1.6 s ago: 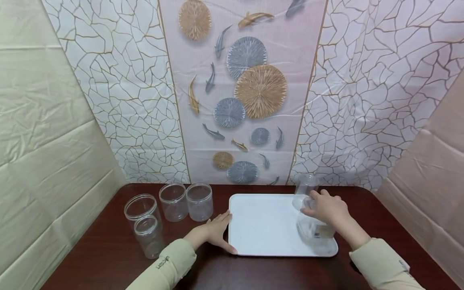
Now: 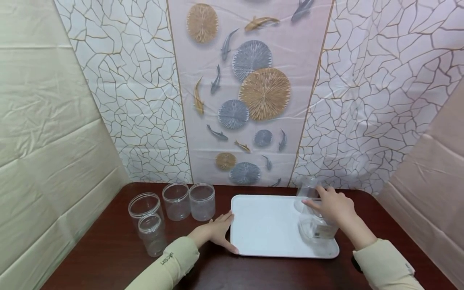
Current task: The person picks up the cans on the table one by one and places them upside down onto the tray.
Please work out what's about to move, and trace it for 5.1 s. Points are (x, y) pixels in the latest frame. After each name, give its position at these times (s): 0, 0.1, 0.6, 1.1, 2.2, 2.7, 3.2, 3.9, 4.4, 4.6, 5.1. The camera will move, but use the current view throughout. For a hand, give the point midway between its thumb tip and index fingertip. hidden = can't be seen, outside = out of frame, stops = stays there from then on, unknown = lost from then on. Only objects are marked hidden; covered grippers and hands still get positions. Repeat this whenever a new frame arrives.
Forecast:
frosted clear plastic jar: (202, 202) (202, 202) (202, 202) (202, 202) (202, 202) (202, 202) (204, 203) (203, 202) (212, 199) (217, 197) (225, 199)
right hand: (312, 193) (311, 190) (303, 184) (297, 187) (285, 210) (273, 214) (267, 217) (268, 217) (268, 214) (268, 212) (272, 206)

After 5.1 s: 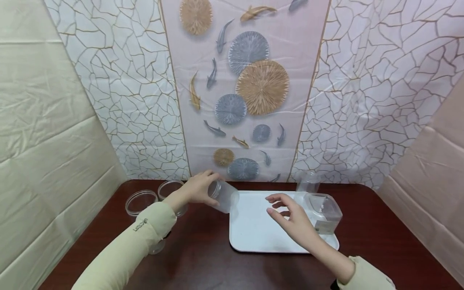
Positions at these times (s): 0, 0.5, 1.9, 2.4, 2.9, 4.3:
frosted clear plastic jar: (223, 196) (232, 187) (248, 180) (245, 183) (246, 185) (264, 178)
left hand: (227, 192) (232, 185) (242, 178) (239, 182) (235, 184) (235, 204)
right hand: (270, 203) (275, 187) (274, 171) (270, 177) (270, 177) (287, 168)

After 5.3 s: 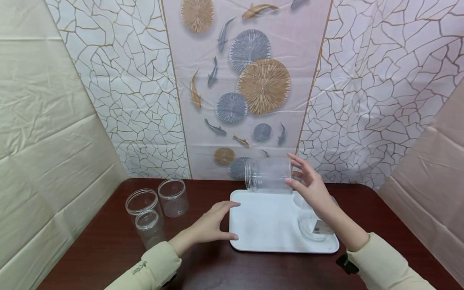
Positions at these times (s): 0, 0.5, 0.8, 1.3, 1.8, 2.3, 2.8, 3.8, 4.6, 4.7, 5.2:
frosted clear plastic jar: (269, 176) (270, 174) (269, 173) (267, 173) (265, 169) (265, 175) (270, 182) (275, 190) stops
right hand: (290, 166) (290, 164) (289, 164) (282, 163) (276, 160) (269, 165) (269, 172) (273, 178) stops

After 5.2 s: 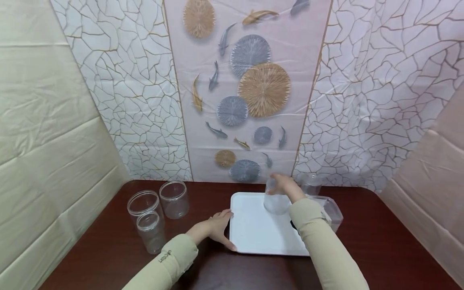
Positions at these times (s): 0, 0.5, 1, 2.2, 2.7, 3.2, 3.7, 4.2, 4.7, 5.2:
clear round plastic jar: (174, 200) (174, 200) (174, 200) (174, 200) (174, 200) (176, 200) (176, 201) (177, 201) (178, 193) (183, 182)
left hand: (239, 228) (239, 230) (233, 221) (209, 187) (198, 188) (193, 194) (185, 197) (184, 197) (187, 186) (189, 177)
right hand: (274, 183) (274, 185) (273, 181) (270, 173) (275, 180) (279, 183) (280, 186) stops

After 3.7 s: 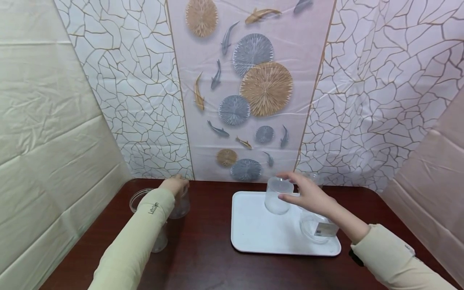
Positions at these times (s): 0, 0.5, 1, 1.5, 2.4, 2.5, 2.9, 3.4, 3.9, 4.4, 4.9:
clear round plastic jar: (178, 200) (178, 200) (180, 192) (185, 181) (210, 167) (213, 163) (225, 158) (240, 159) (252, 161) (262, 165) (267, 165)
left hand: (187, 196) (186, 195) (188, 185) (191, 176) (211, 164) (213, 161) (223, 156) (236, 155) (245, 157) (253, 160) (247, 171)
right hand: (282, 186) (282, 185) (283, 186) (285, 184) (291, 169) (292, 167) (292, 159) (288, 155) (282, 157) (281, 160) (285, 160)

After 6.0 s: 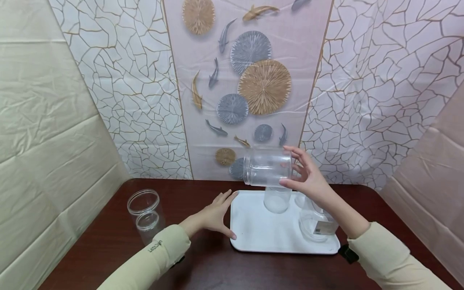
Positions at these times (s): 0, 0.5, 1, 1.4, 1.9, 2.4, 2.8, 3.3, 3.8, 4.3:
clear round plastic jar: (268, 168) (267, 170) (272, 171) (275, 174) (276, 177) (278, 180) (279, 185) (278, 191) (280, 198) (280, 204)
left hand: (242, 213) (242, 223) stops
right hand: (285, 163) (282, 162) (284, 161) (283, 163) (282, 164) (280, 167) (278, 173) (276, 180) (277, 187) (277, 194)

